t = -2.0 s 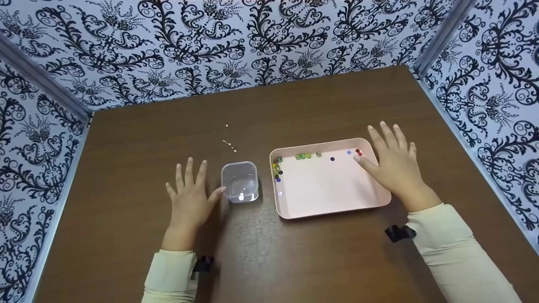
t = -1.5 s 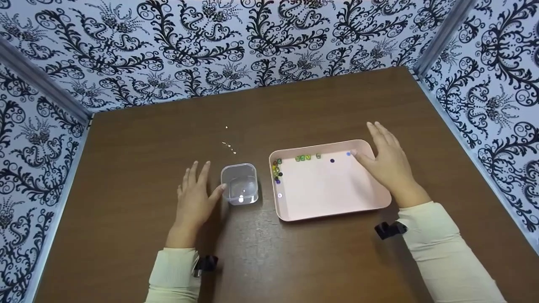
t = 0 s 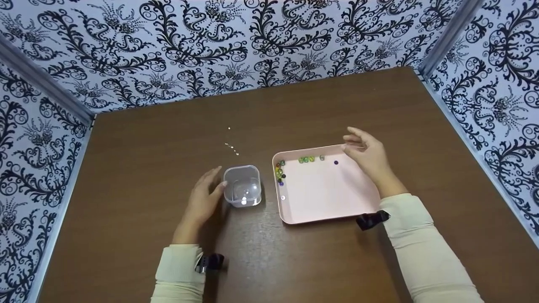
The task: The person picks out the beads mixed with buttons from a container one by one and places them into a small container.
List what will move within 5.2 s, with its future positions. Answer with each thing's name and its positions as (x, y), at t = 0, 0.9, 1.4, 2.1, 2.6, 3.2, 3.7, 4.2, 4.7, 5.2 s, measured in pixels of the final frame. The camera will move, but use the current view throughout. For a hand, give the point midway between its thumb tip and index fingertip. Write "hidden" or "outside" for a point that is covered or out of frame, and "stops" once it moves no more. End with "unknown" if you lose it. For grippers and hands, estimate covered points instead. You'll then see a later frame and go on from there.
right hand: (346, 139) (335, 145) (330, 149) (326, 156) (325, 158) (323, 160) stops

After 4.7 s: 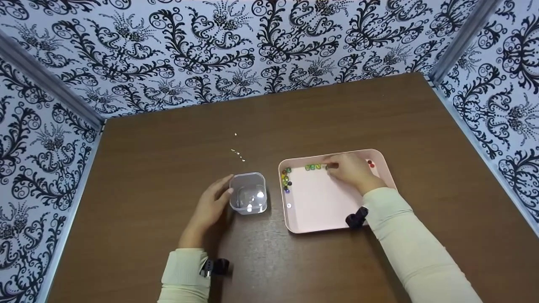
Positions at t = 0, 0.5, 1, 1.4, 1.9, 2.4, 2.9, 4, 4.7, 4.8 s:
dark green glass bead: (328, 167) (328, 167) (328, 167) (326, 165) (326, 166) (325, 166) (325, 166) (315, 162) (306, 161) (305, 161)
right hand: (329, 169) (326, 167) (325, 168) (323, 168) (325, 170) (325, 171) (325, 172) (316, 165) (306, 162) (304, 162)

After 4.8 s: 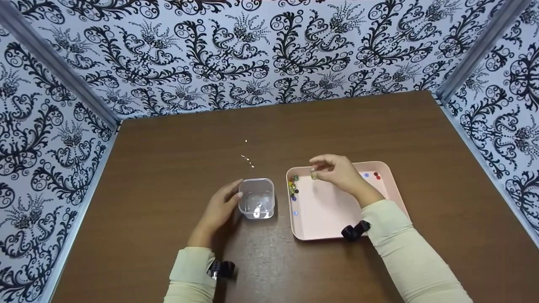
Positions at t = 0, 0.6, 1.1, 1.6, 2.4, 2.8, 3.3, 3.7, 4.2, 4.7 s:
dark green glass bead: (313, 169) (302, 171) (292, 174) (279, 180) (267, 185) (261, 187) (256, 190) (254, 191) (254, 191) (247, 207)
right hand: (313, 171) (301, 172) (290, 176) (279, 181) (267, 187) (261, 189) (256, 191) stops

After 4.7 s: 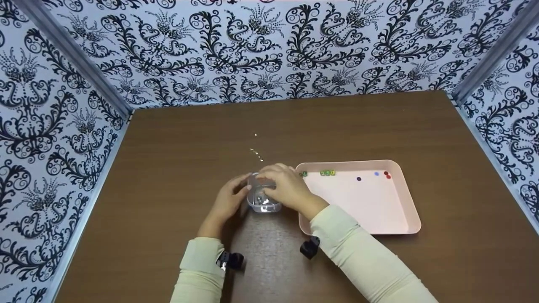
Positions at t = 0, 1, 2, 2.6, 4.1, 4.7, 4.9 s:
right hand: (261, 186) (265, 176) (287, 170) (301, 165) (329, 157) (333, 157) (334, 158)

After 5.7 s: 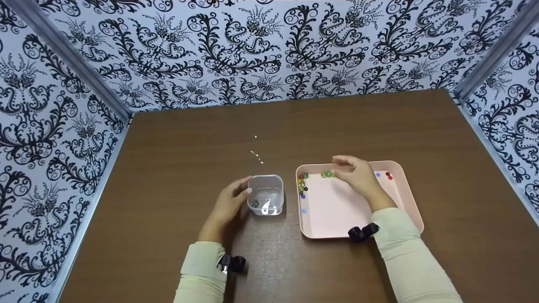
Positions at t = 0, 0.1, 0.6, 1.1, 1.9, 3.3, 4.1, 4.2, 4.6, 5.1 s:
right hand: (334, 166) (335, 167) (335, 173) (335, 175) stops

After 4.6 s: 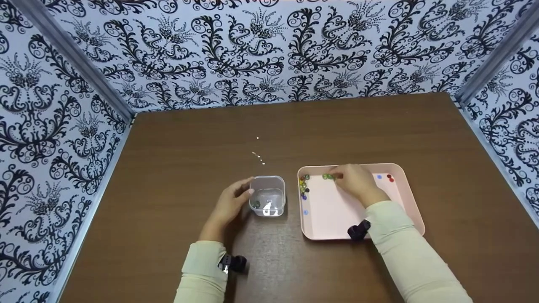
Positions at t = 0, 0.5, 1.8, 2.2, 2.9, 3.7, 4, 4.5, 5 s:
yellow glass bead: (334, 177) (334, 176) (332, 174) (330, 172) (329, 169) (323, 168) (320, 170) (314, 172) (306, 176)
right hand: (336, 179) (335, 179) (330, 174) (330, 173) (327, 170) (324, 168) (320, 168) (313, 172) (304, 176)

